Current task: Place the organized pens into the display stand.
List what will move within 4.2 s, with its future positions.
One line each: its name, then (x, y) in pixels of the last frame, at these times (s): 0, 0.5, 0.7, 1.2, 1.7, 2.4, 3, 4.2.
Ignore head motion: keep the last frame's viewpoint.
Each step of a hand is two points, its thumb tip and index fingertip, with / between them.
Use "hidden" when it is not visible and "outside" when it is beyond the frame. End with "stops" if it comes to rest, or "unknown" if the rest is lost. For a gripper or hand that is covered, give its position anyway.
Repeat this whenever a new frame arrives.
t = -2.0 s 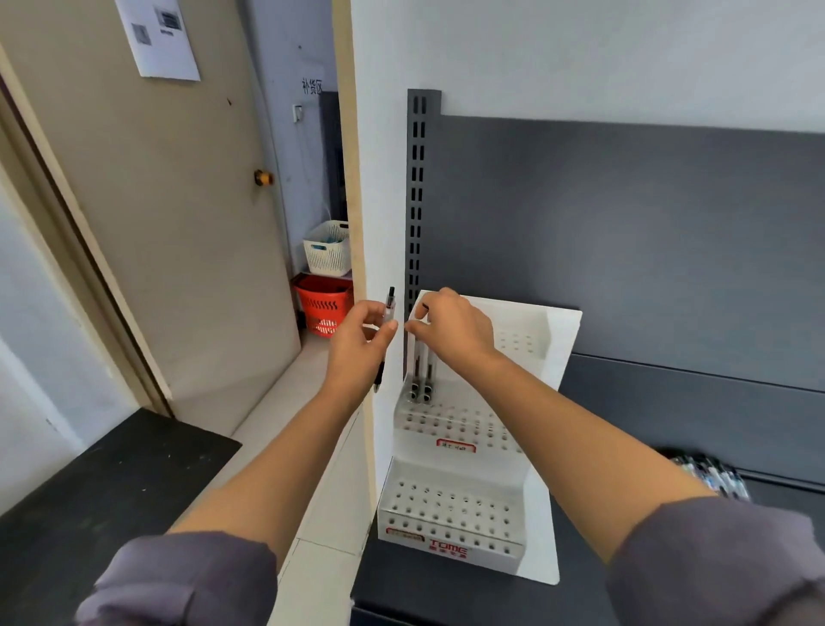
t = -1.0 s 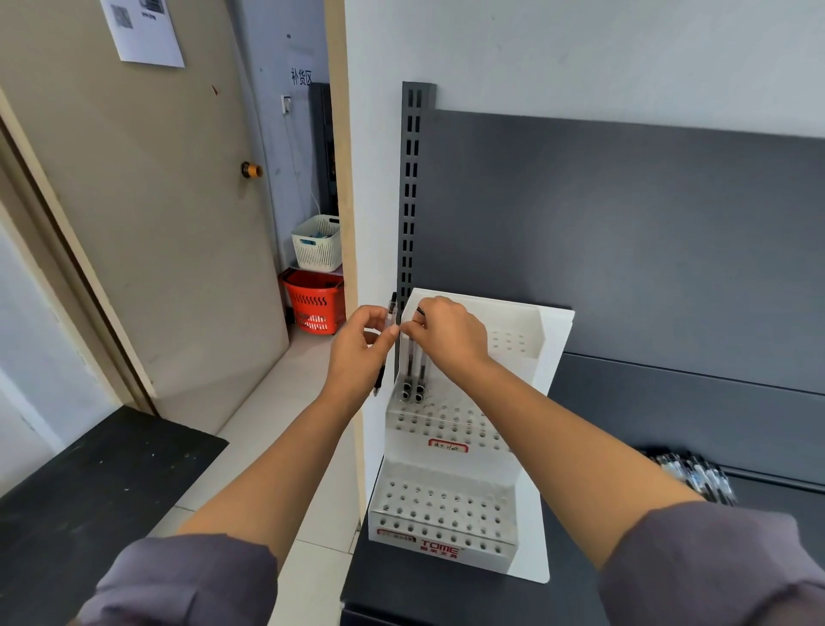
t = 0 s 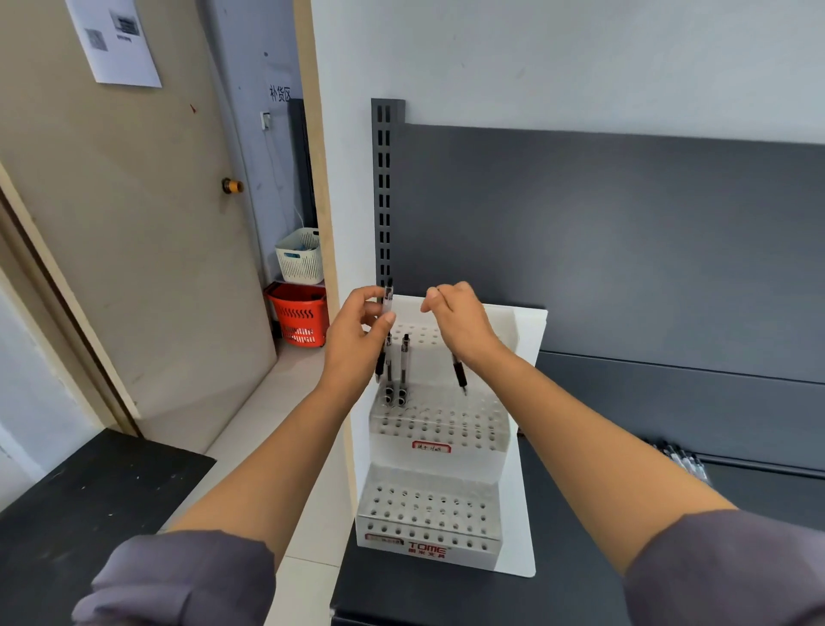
clear pen with black grip: (384, 332) (423, 336) (420, 348) (416, 371) (415, 369) stops
clear pen with black grip: (455, 359) (448, 345) (453, 348) (443, 341) (433, 346) (431, 367) (445, 365) (445, 365)
left hand: (390, 311)/(386, 288) (432, 315)/(434, 272) (428, 327)/(429, 291) (419, 332)/(425, 320) (417, 331)/(416, 330) (416, 322)/(422, 325) (642, 370)/(639, 371) (604, 472)/(591, 453)
right hand: (433, 287)/(423, 308) (446, 295)/(440, 299) (451, 300)/(446, 310) (446, 294)/(438, 304) (432, 299)/(433, 310) (430, 322)/(434, 326) (670, 377)/(659, 376) (627, 463)/(627, 448)

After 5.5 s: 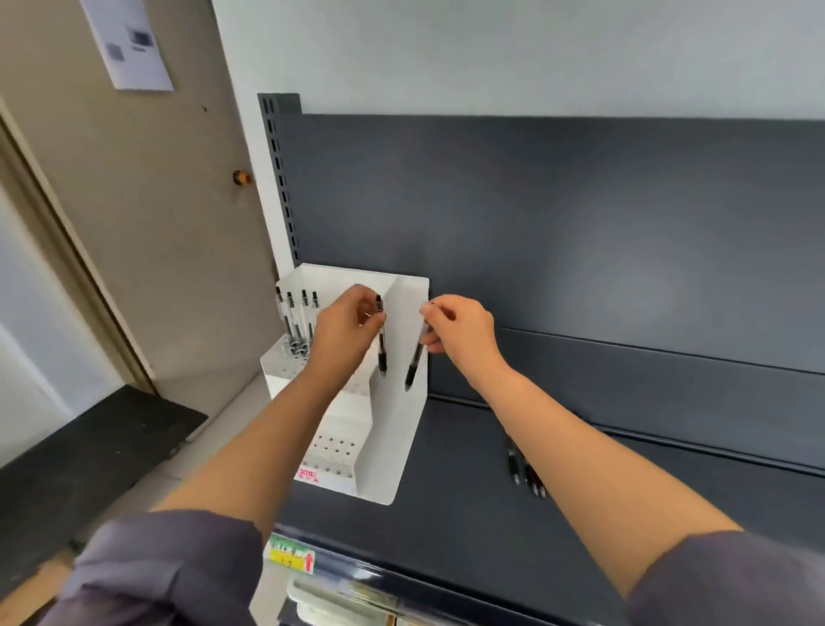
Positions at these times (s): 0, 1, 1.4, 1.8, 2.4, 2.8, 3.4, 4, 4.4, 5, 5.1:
clear pen with black grip: (382, 336) (326, 327) stops
clear pen with black grip: (419, 348) (337, 329) stops
clear pen with black grip: hidden hidden hidden hidden hidden hidden (502, 460) (497, 399) (468, 390) (353, 298) (343, 298)
clear pen with black grip: hidden hidden hidden hidden hidden hidden hidden (521, 442) (481, 420) (378, 312) (371, 308)
left hand: (380, 314)/(378, 301) (321, 304)/(324, 301) (320, 293)/(330, 294) (358, 285)/(370, 280) (510, 385)/(515, 380) (505, 432)/(497, 413) (505, 423)/(505, 411) (504, 398)/(506, 394) (479, 395)/(476, 383) (351, 279)/(351, 269) (344, 277)/(345, 266)
right hand: (430, 309)/(424, 323) (329, 291)/(331, 295) (332, 293)/(344, 300) (378, 288)/(377, 298) (539, 396)/(532, 401) (520, 428)/(523, 419) (516, 427)/(524, 417) (521, 404)/(520, 402) (483, 372)/(474, 377) (391, 276)/(383, 281) (384, 273)/(376, 278)

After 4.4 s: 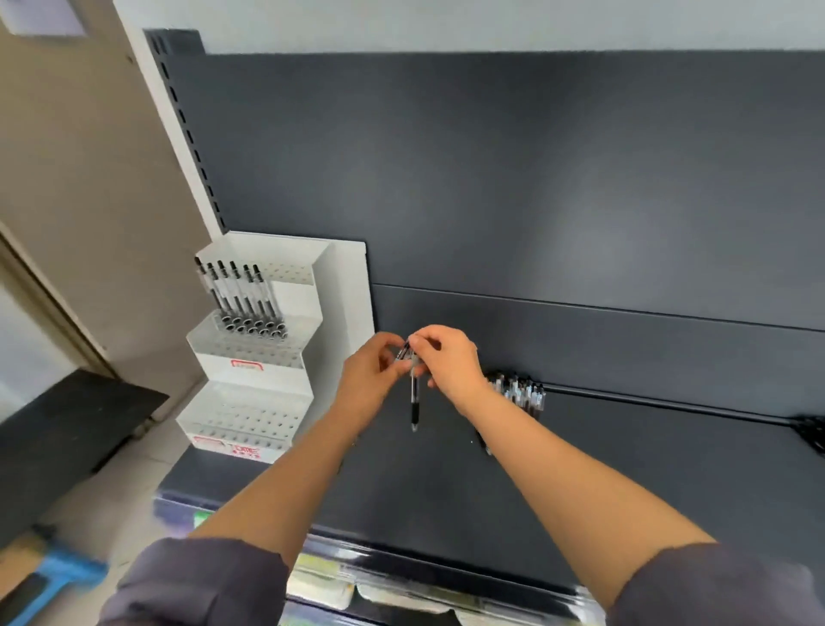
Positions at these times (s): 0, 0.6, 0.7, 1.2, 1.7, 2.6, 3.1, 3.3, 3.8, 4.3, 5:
clear pen with black grip: (398, 356) (269, 266) (261, 266) (277, 297) stops
clear pen with black grip: (414, 386) (299, 279) (293, 275) (288, 293) (285, 304) stops
clear pen with black grip: hidden hidden hidden hidden hidden hidden hidden hidden (474, 420) (467, 405) (363, 371)
clear pen with black grip: hidden hidden hidden hidden hidden hidden hidden hidden hidden (493, 380) (393, 371)
left hand: (410, 361)/(407, 348) (266, 243)/(264, 233) (259, 241)/(259, 230) (278, 269)/(280, 255) (262, 260)/(269, 266) (472, 316)/(481, 312) (477, 389)/(478, 378) (471, 389)/(464, 370) (472, 394)/(461, 380) (466, 377)/(463, 365) (361, 342)/(363, 338)
right hand: (414, 337)/(405, 343) (310, 238)/(301, 245) (302, 235)/(294, 241) (279, 252)/(284, 249) (275, 265)/(283, 264) (499, 334)/(495, 331) (518, 389)/(514, 387) (506, 379)/(508, 374) (490, 377)/(500, 374) (487, 360)/(484, 360) (392, 337)/(386, 342)

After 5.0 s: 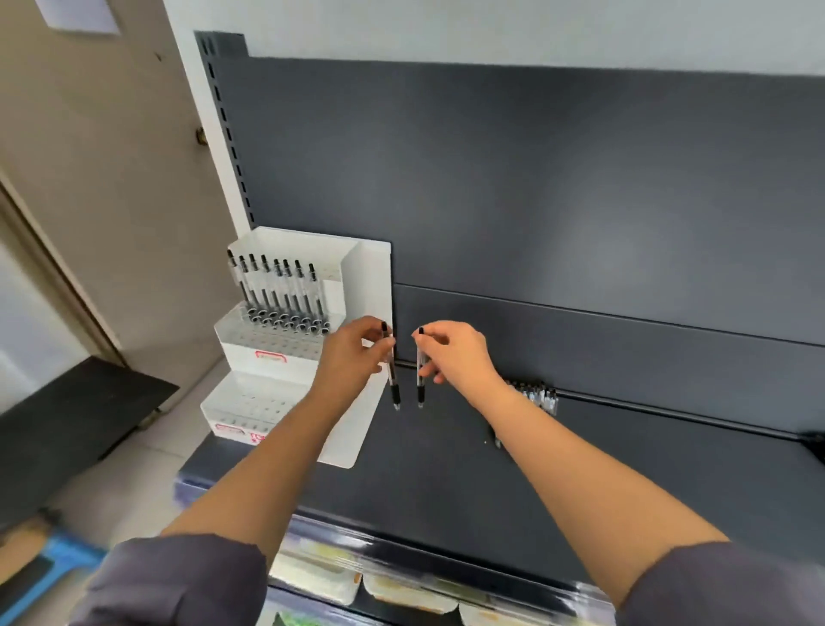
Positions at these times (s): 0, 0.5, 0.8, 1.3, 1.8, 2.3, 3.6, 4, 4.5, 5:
clear pen with black grip: (391, 367) (298, 272) (300, 278) (306, 293) (321, 306) (318, 313) hidden hidden hidden hidden
clear pen with black grip: (420, 368) (329, 269) (313, 270) (313, 293) (321, 288) (321, 288) hidden hidden hidden hidden
clear pen with black grip: hidden hidden hidden hidden hidden hidden hidden (493, 415) (502, 409) (466, 422)
clear pen with black grip: hidden hidden hidden hidden hidden hidden hidden (525, 381) (558, 414) (504, 403)
left hand: (389, 339)/(392, 335) (300, 250)/(295, 246) (304, 254)/(300, 252) (317, 272)/(311, 274) (331, 281)/(321, 284) (335, 279)/(314, 280) (499, 388)/(488, 379) (508, 388)/(499, 382) (495, 406)/(492, 399) (473, 400)/(482, 355)
right hand: (418, 335)/(412, 340) (350, 244)/(343, 255) (329, 235)/(337, 255) (320, 259)/(328, 268) (345, 251)/(342, 259) (366, 274)/(367, 277) (508, 395)/(515, 390) (528, 379)/(529, 384) (545, 393)/(543, 384) (503, 366)/(499, 373)

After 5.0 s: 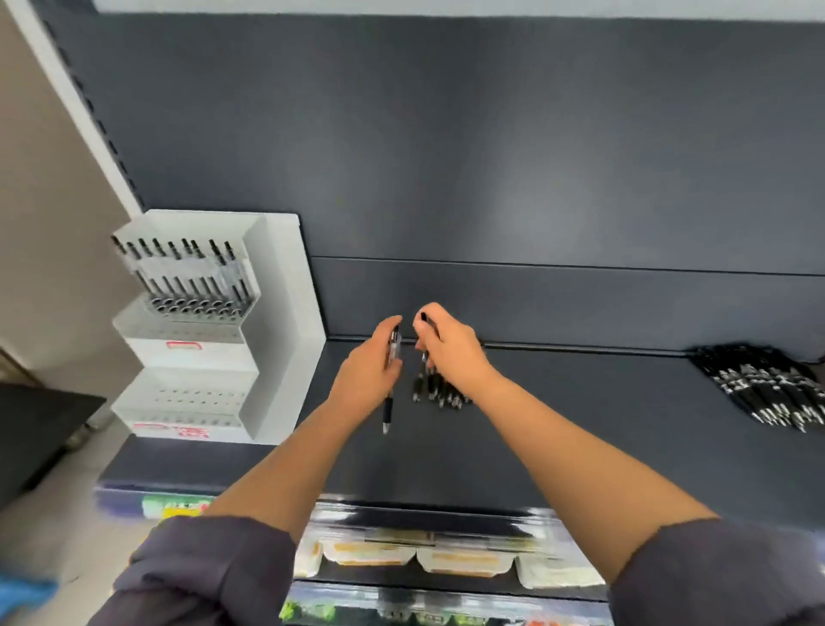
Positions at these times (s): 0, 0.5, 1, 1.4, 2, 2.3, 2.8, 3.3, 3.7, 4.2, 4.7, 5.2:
clear pen with black grip: (391, 381) (188, 303) (181, 255) (204, 282) (207, 283) hidden hidden hidden hidden hidden hidden hidden
clear pen with black grip: (424, 358) (248, 303) (205, 268) (219, 285) (221, 284) hidden hidden hidden hidden hidden hidden hidden
clear pen with black grip: hidden hidden hidden hidden hidden hidden (423, 376) (423, 376) (422, 378) (404, 380) (405, 368) (310, 369)
clear pen with black grip: hidden hidden hidden hidden hidden hidden hidden hidden hidden hidden (446, 362) (332, 351)
left hand: (397, 359)/(401, 316) (193, 283)/(176, 230) (184, 247)/(175, 207) (208, 275)/(207, 242) (205, 269)/(200, 234) (271, 246)/(273, 237) (439, 307)/(445, 298) (429, 365)/(428, 342) (428, 359)/(425, 344) (416, 356)/(417, 347) (418, 346)/(417, 337) (321, 336)/(313, 325)
right hand: (419, 323)/(417, 330) (248, 250)/(243, 249) (202, 231)/(201, 233) (212, 245)/(216, 244) (224, 238)/(230, 233) (313, 254)/(316, 253) (475, 306)/(469, 308) (452, 358)/(458, 344) (442, 369)/(450, 343) (440, 361)/(447, 345) (439, 337)/(438, 326) (327, 315)/(320, 318)

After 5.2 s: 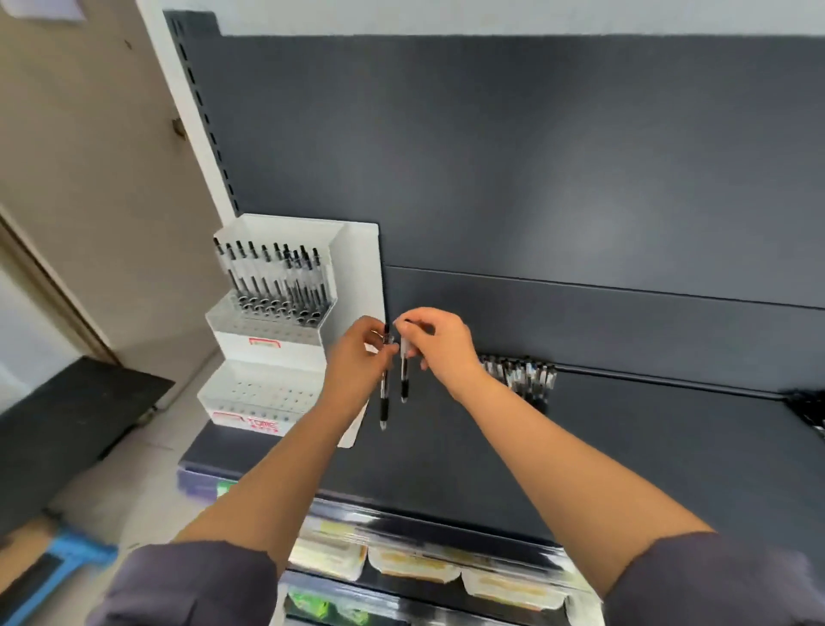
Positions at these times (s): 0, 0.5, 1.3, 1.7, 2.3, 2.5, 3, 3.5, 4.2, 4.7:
clear pen with black grip: (385, 378) (240, 285) (247, 270) (252, 279) hidden hidden hidden hidden hidden hidden
clear pen with black grip: (405, 361) (276, 271) (286, 282) (287, 287) hidden hidden hidden hidden hidden hidden
clear pen with black grip: hidden hidden hidden hidden hidden hidden hidden (488, 395) (478, 379) (396, 398)
clear pen with black grip: hidden hidden hidden hidden hidden hidden hidden hidden (508, 390) (417, 387)
left hand: (394, 345)/(388, 334) (239, 260)/(238, 240) (262, 255)/(269, 235) (261, 263)/(267, 245) (337, 259)/(343, 251) (433, 289)/(440, 282) (487, 352)/(489, 343) (489, 366)/(476, 359) (482, 352)/(482, 341) (404, 348)/(410, 340)
right hand: (402, 325)/(395, 327) (284, 234)/(278, 238) (273, 249)/(280, 246) (272, 253)/(279, 257) (377, 264)/(380, 263) (466, 291)/(467, 291) (540, 355)/(532, 360) (498, 371)/(512, 370) (506, 343)/(504, 352) (408, 332)/(409, 344)

